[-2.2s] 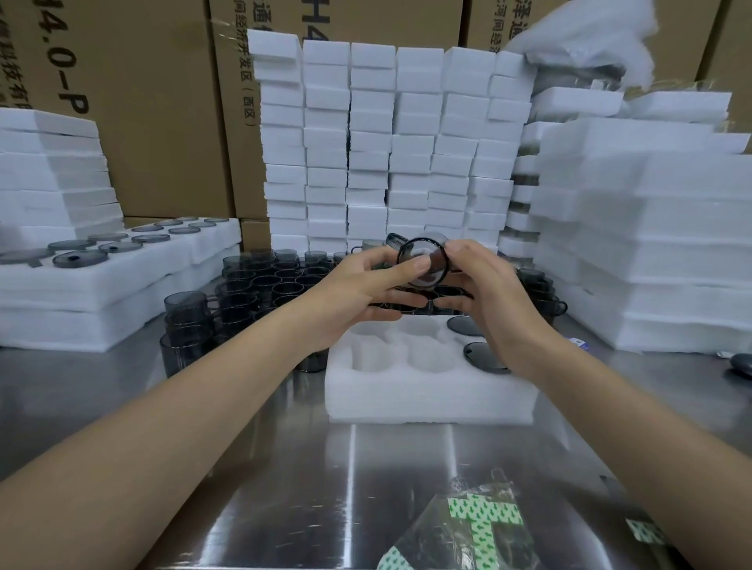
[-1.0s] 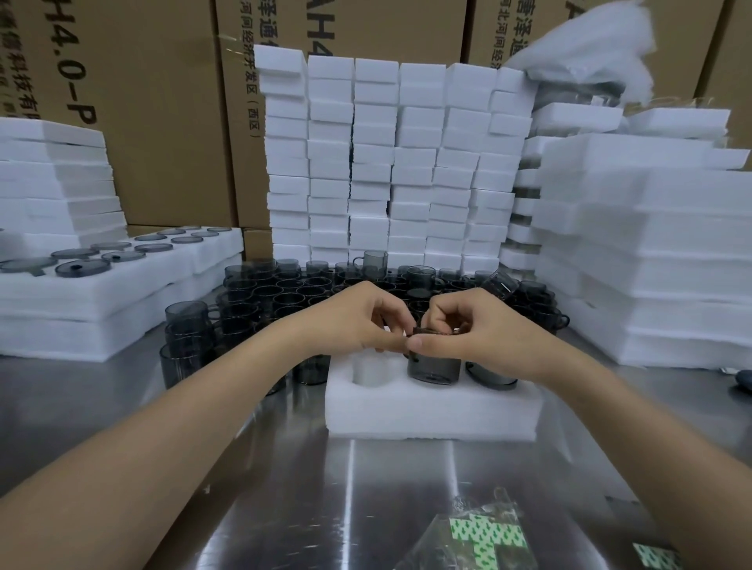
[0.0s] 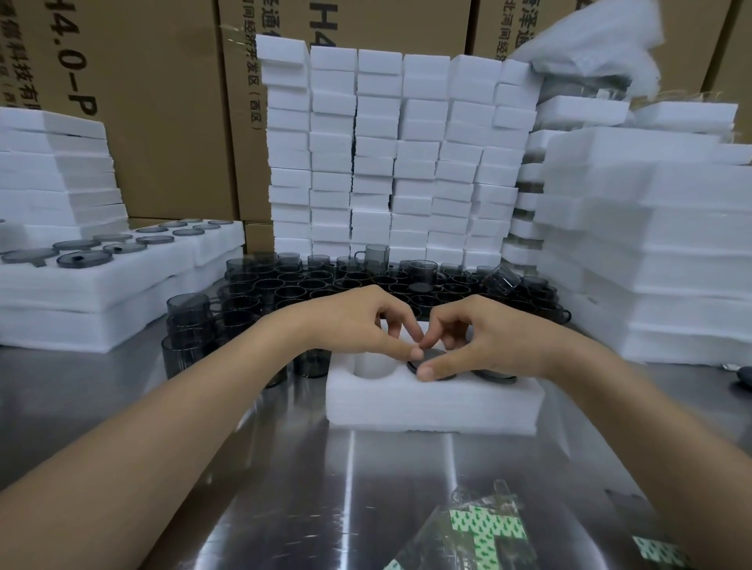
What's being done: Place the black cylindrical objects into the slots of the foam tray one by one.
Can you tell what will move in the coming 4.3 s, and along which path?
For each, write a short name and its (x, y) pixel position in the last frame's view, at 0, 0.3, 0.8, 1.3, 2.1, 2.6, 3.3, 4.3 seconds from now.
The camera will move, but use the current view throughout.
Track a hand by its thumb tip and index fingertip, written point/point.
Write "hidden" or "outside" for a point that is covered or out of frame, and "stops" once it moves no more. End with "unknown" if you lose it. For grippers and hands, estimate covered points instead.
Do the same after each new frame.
smoky black glass cup: hidden hidden (533, 325) (526, 326) (442, 271) (438, 262) (439, 249) (453, 229)
left hand: (422, 352)/(425, 343) (417, 331)/(414, 339) (415, 330)/(402, 350) (409, 311)/(412, 330) (408, 260)/(415, 257) (403, 253)/(409, 223) (433, 274)/(426, 209) (424, 271)/(422, 207)
right hand: (417, 373)/(429, 356) (488, 294)/(488, 292) (520, 329)/(524, 315) (507, 332)/(532, 335) (429, 300)/(443, 243) (433, 291)/(450, 233) (449, 272)/(459, 215) (465, 234)/(432, 269)

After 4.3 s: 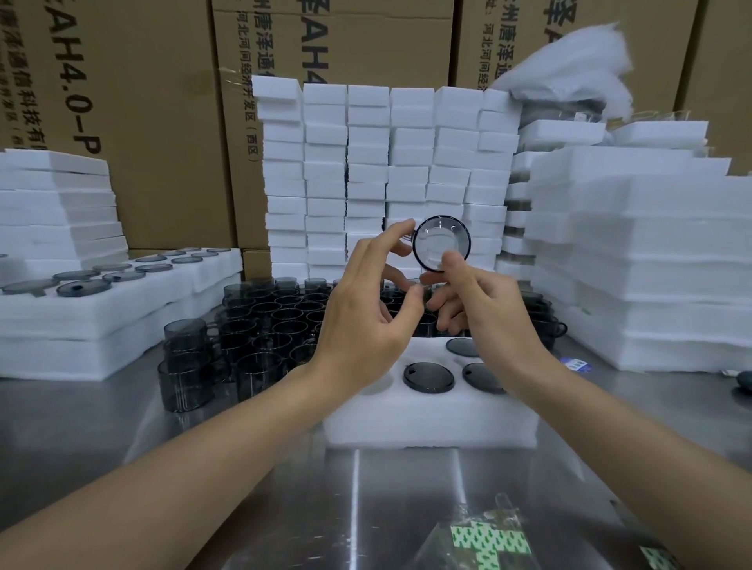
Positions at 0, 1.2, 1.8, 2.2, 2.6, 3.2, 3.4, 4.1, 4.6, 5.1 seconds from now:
smoky black glass cup: (441, 243) (425, 258) (421, 262) (432, 281) (429, 285) (406, 309) (412, 308) (365, 364) (362, 369) (361, 368)
left hand: (415, 285)/(410, 223) (425, 285)/(408, 241) (425, 286)/(407, 249) (427, 305)/(424, 247) (425, 306)/(422, 263) (407, 281)/(418, 281) (409, 289)/(413, 283) (379, 269)/(390, 285) (399, 320)/(408, 310) (404, 313)/(406, 317)
right hand: (452, 248)/(423, 283) (434, 286)/(443, 237) (432, 288)/(436, 244) (425, 299)/(433, 249) (435, 278)/(432, 273) (418, 310)/(413, 309) (421, 313)/(417, 305) (371, 352)/(378, 367) (363, 364)/(386, 384) (361, 364)/(389, 386)

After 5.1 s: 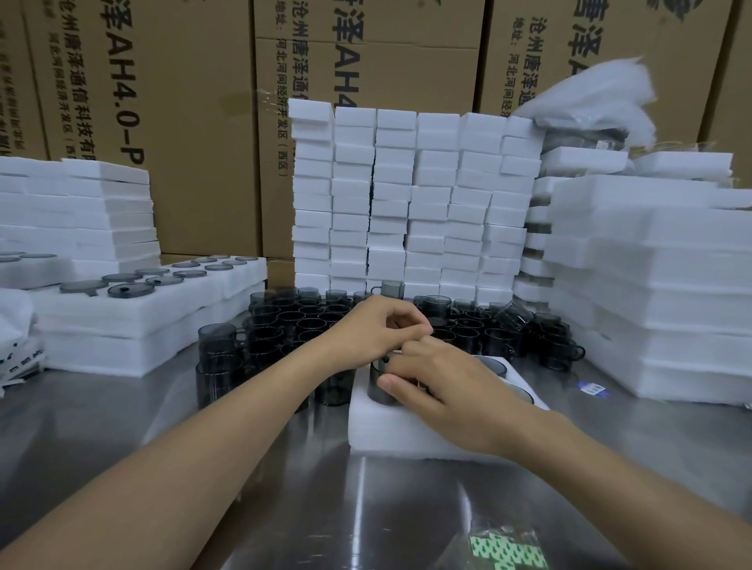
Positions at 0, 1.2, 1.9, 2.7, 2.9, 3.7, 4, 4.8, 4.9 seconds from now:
left hand: (426, 329)/(428, 333) (365, 372)/(385, 366) (370, 364)/(386, 361) (386, 360)/(380, 368) (382, 369)/(377, 373) (339, 341)/(341, 326) (342, 337)/(334, 325) (322, 321)/(319, 318) (321, 326)/(317, 323)
right hand: (386, 375)/(412, 398) (381, 376)/(401, 398) (385, 376)/(391, 384) (383, 398)/(402, 395) (387, 377)/(386, 370) (388, 389)/(386, 370) stops

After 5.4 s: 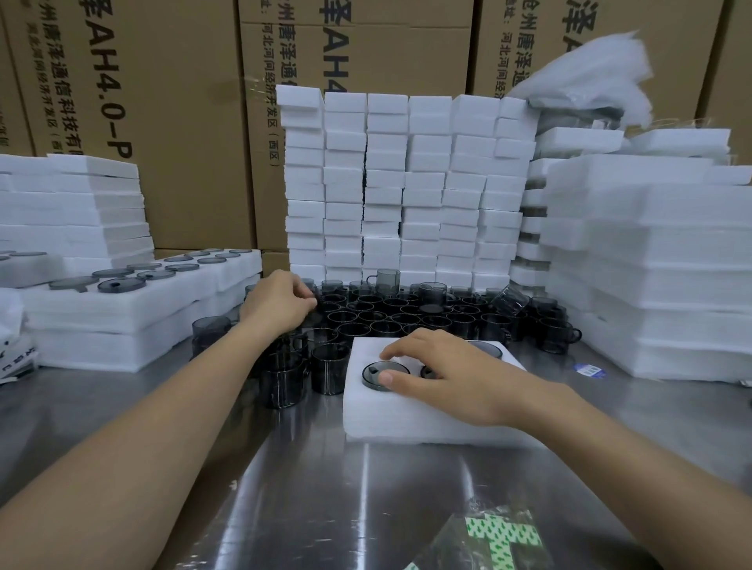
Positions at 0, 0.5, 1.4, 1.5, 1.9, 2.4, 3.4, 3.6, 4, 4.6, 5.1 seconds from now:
smoky black glass cup: (301, 317) (411, 288) (431, 291) (425, 274) (420, 265) (424, 259) (454, 284) (437, 296) (429, 276) (490, 302) (449, 338)
left hand: (313, 299)/(312, 302) (393, 266)/(397, 274) (447, 301)/(436, 272) (442, 298)/(428, 255) (418, 290)/(425, 235) (423, 259)/(418, 233) (441, 294)/(434, 272) (451, 320)/(449, 276) (448, 295)/(441, 285) (432, 301)/(436, 277) (415, 344)/(437, 324)
right hand: (383, 374)/(380, 358) (414, 318)/(430, 265) (439, 312)/(441, 269) (444, 306)/(440, 262) (456, 292)/(449, 253) (455, 272)/(456, 244) (452, 271)/(453, 263) (432, 300)/(438, 279) (440, 280)/(434, 271) (470, 274)/(480, 292) (429, 327)/(439, 330)

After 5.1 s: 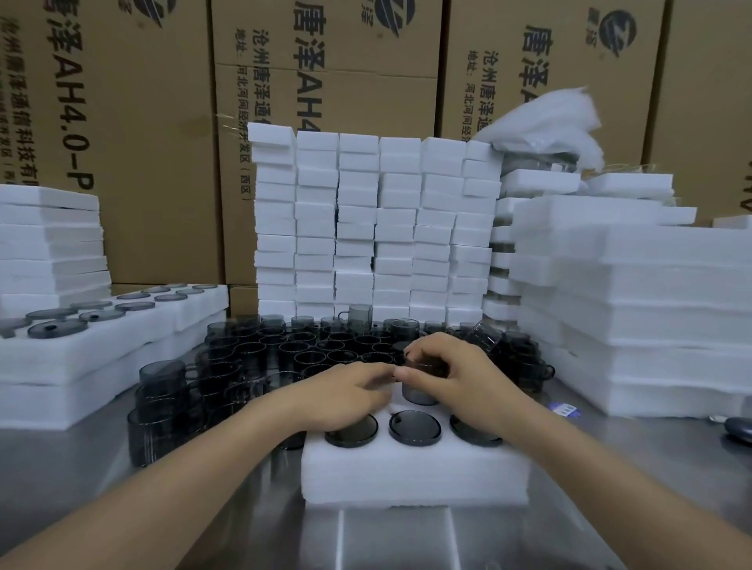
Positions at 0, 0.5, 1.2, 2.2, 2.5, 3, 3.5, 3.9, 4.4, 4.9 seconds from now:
smoky black glass cup: (421, 382) (411, 386) (402, 382) (404, 397) stops
smoky black glass cup: hidden hidden hidden (300, 395) (299, 391) (395, 342) (414, 327) (410, 353) (383, 314) (402, 308)
left hand: (385, 388)/(408, 365) (363, 390)/(389, 347) (363, 395)/(398, 354) (326, 368)/(325, 374) (326, 363)/(327, 377) (379, 311)/(390, 333) (382, 302)/(391, 299) (419, 354)/(423, 329) (411, 344)/(394, 292) (416, 338)/(400, 265)
right hand: (399, 370)/(410, 373) (388, 378)/(394, 369) (379, 402)/(390, 388) (406, 390)/(405, 376) (407, 390)/(407, 377) (393, 366)/(402, 313) (417, 357)/(424, 315) (400, 374)/(401, 321) (420, 349)/(413, 341) (423, 328)/(416, 324)

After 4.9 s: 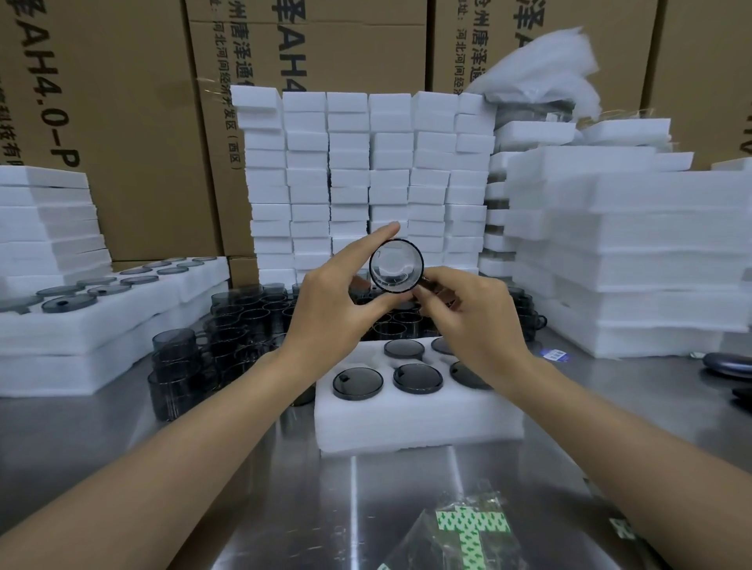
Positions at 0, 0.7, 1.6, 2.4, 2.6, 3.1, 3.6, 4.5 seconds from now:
smoky black glass cup: (396, 266) (388, 259) (400, 251) (421, 293) (410, 282) (410, 295) (406, 306) (353, 341)
left hand: (410, 292)/(392, 223) (392, 256)/(368, 221) (387, 267)/(373, 230) (394, 274)/(407, 270) (389, 278)/(414, 282) (408, 269)/(408, 279) (426, 315)/(420, 293) (356, 356)/(373, 325)
right hand: (417, 284)/(410, 281) (414, 278)/(423, 253) (413, 277)/(414, 247) (396, 309)/(411, 270) (394, 311)/(411, 266) (409, 324)/(426, 299) (388, 341)/(397, 299) (403, 318)/(402, 287)

